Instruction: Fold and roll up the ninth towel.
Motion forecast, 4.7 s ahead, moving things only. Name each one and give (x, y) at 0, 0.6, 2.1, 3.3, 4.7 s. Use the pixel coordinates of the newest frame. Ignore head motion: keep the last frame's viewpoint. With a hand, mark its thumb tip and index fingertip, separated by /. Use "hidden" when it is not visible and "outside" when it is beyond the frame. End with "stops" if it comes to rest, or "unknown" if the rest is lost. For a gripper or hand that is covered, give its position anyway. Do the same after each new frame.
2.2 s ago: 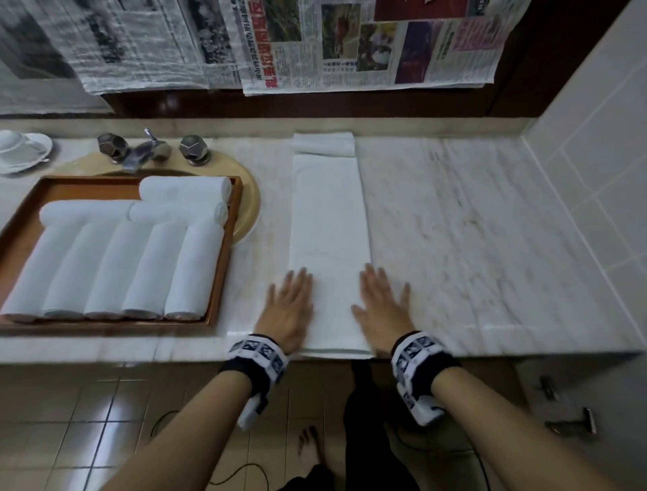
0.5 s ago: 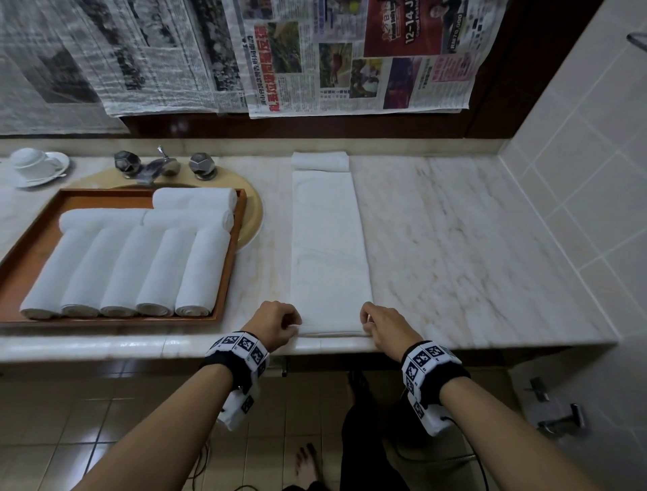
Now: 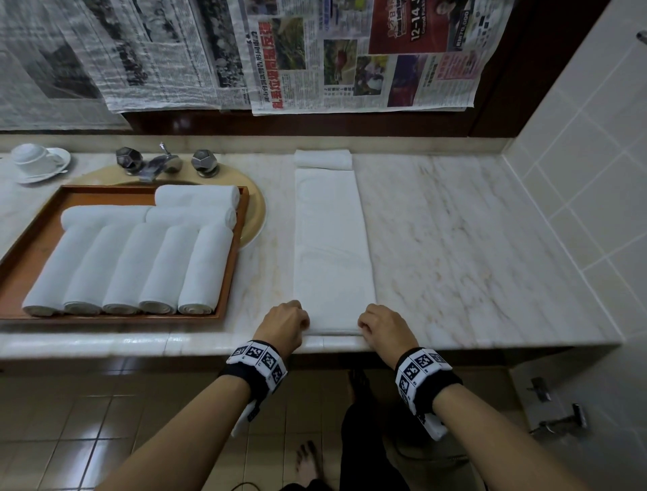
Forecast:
left hand: (298, 322)/(306, 324) (305, 322)/(303, 321) (307, 313)/(309, 306) (314, 303)/(314, 300) (325, 307)/(322, 298)
right hand: (365, 336)/(366, 339) (365, 320)/(361, 315) (361, 309)/(360, 307) (363, 309)/(361, 307) (349, 317)/(350, 305)

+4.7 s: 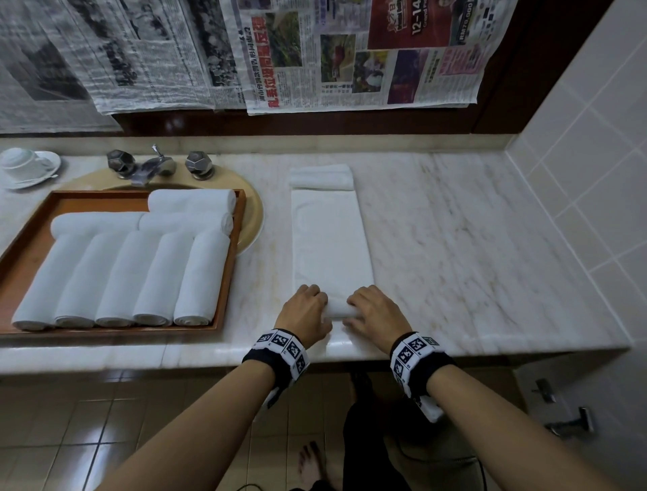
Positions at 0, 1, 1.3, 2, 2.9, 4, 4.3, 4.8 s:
white hand towel: (330, 249) (329, 254) (328, 254) (331, 262) (329, 269) (325, 276) (325, 271) (327, 270)
left hand: (326, 315)/(323, 306) (321, 321)/(321, 317) (309, 320)/(320, 310) (317, 304)/(330, 291) (315, 316)/(328, 303) (318, 340)/(332, 306) (319, 308)/(332, 290) (319, 313)/(331, 298)
right hand: (350, 325)/(351, 312) (349, 332)/(347, 319) (360, 314)/(343, 296) (358, 318)/(341, 294) (357, 314)/(343, 294) (354, 306)/(337, 294) (358, 316)/(341, 295) (351, 313)/(343, 299)

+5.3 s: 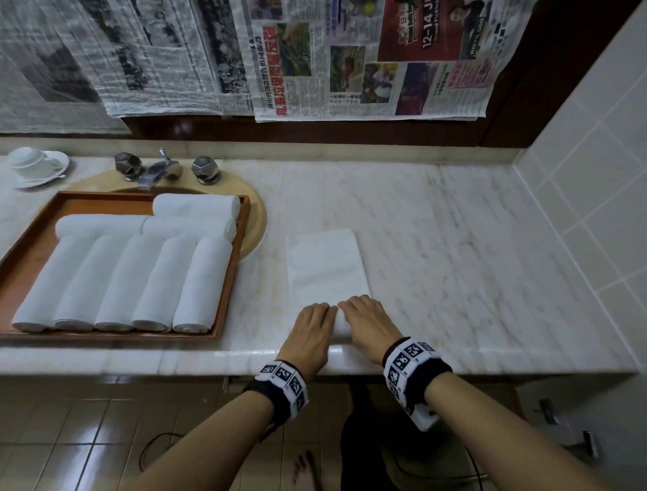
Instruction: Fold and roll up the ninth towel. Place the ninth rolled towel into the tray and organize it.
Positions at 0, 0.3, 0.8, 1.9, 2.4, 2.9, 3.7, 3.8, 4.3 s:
white hand towel: (328, 292) (330, 286) (332, 290) (331, 305) (333, 300) (334, 297) (91, 200) (79, 196) (143, 214)
left hand: (318, 337)/(332, 317) (320, 315)/(332, 301) (323, 317)/(333, 302) (317, 332)/(331, 307) (334, 310)/(326, 267) (339, 306)/(324, 272) (86, 209)/(91, 188) (77, 205)/(81, 188) (120, 215)/(131, 203)
right hand: (352, 322)/(340, 304) (350, 319)/(340, 301) (355, 321)/(343, 302) (349, 300)/(340, 283) (344, 310)/(340, 262) (334, 308)/(342, 275) (181, 242)/(214, 215) (188, 244)/(213, 213) (195, 250)/(214, 214)

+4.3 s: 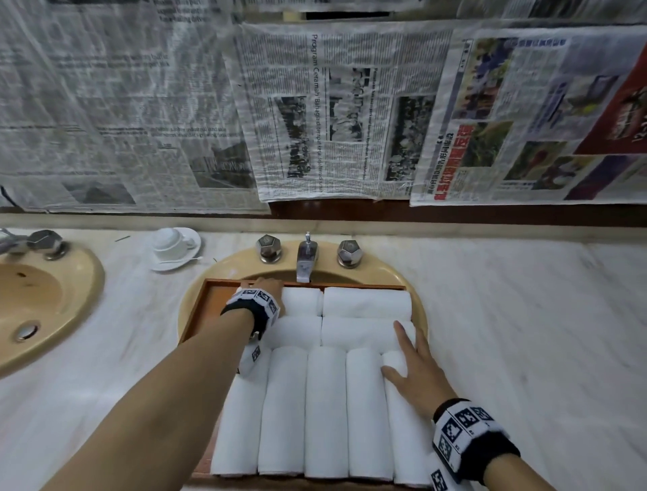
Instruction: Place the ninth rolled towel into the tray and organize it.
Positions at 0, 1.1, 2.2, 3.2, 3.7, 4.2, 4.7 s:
white hand towel: (287, 302) (567, 323) stops
wooden tray of rolled towels: (303, 373) (335, 385) (584, 389) (582, 400) (584, 397) (599, 410) (595, 406)
left hand: (275, 309)/(278, 292) (217, 380)/(210, 385) (475, 378)/(451, 382) (507, 323)/(480, 314) (512, 304)/(483, 322) (494, 358)/(485, 370) (517, 419)/(510, 423)
right hand: (383, 364)/(398, 320) (434, 378)/(454, 356) outside outside outside outside outside

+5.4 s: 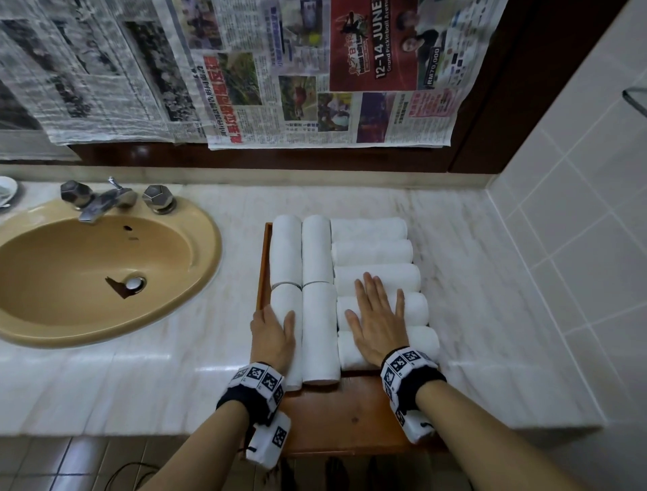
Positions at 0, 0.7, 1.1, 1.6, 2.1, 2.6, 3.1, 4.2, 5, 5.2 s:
white hand towel: (287, 334) (287, 331) (286, 332) (285, 335) (285, 335) (285, 335) (285, 335) (286, 334) (363, 298) (363, 298)
wooden tray of rolled towels: (346, 329) (346, 329) (346, 329) (346, 329) (346, 329) (346, 329) (346, 329) (344, 327) (406, 302) (411, 300)
left hand: (290, 312)/(276, 312) (299, 311)/(275, 313) (290, 312)/(280, 313) (287, 259)/(274, 272) (295, 253)/(282, 258) (300, 248)/(276, 232) (299, 250)/(282, 228) (282, 309)/(261, 299) (352, 293)/(332, 284) (360, 290)/(340, 281)
right hand: (351, 309)/(359, 280) (320, 316)/(322, 285) (319, 318)/(323, 285) (321, 279)/(324, 249) (321, 279)/(322, 251) (333, 257)/(337, 230) (344, 254)/(352, 232) (336, 322)/(347, 292) (428, 292)/(452, 275) (434, 290)/(459, 274)

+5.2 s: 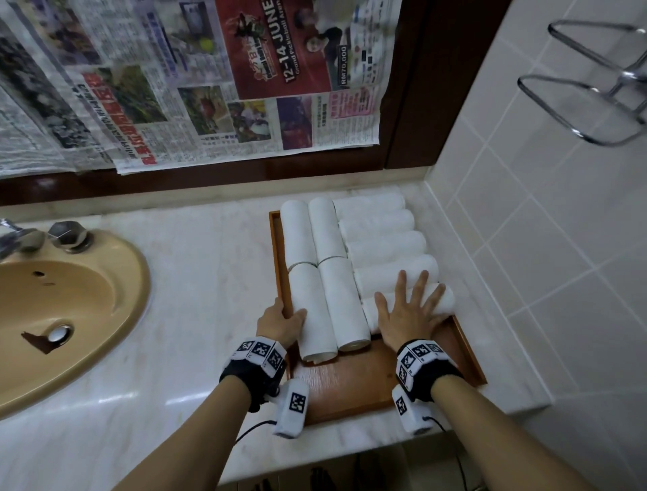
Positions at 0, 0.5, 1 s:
wooden tray of rolled towels: (362, 306) (396, 276) (402, 271)
left hand: (302, 308)/(283, 300) (347, 276)/(320, 265) (351, 266)/(325, 261)
right hand: (378, 296)/(402, 275) (413, 261)/(435, 243) (420, 254)/(441, 237)

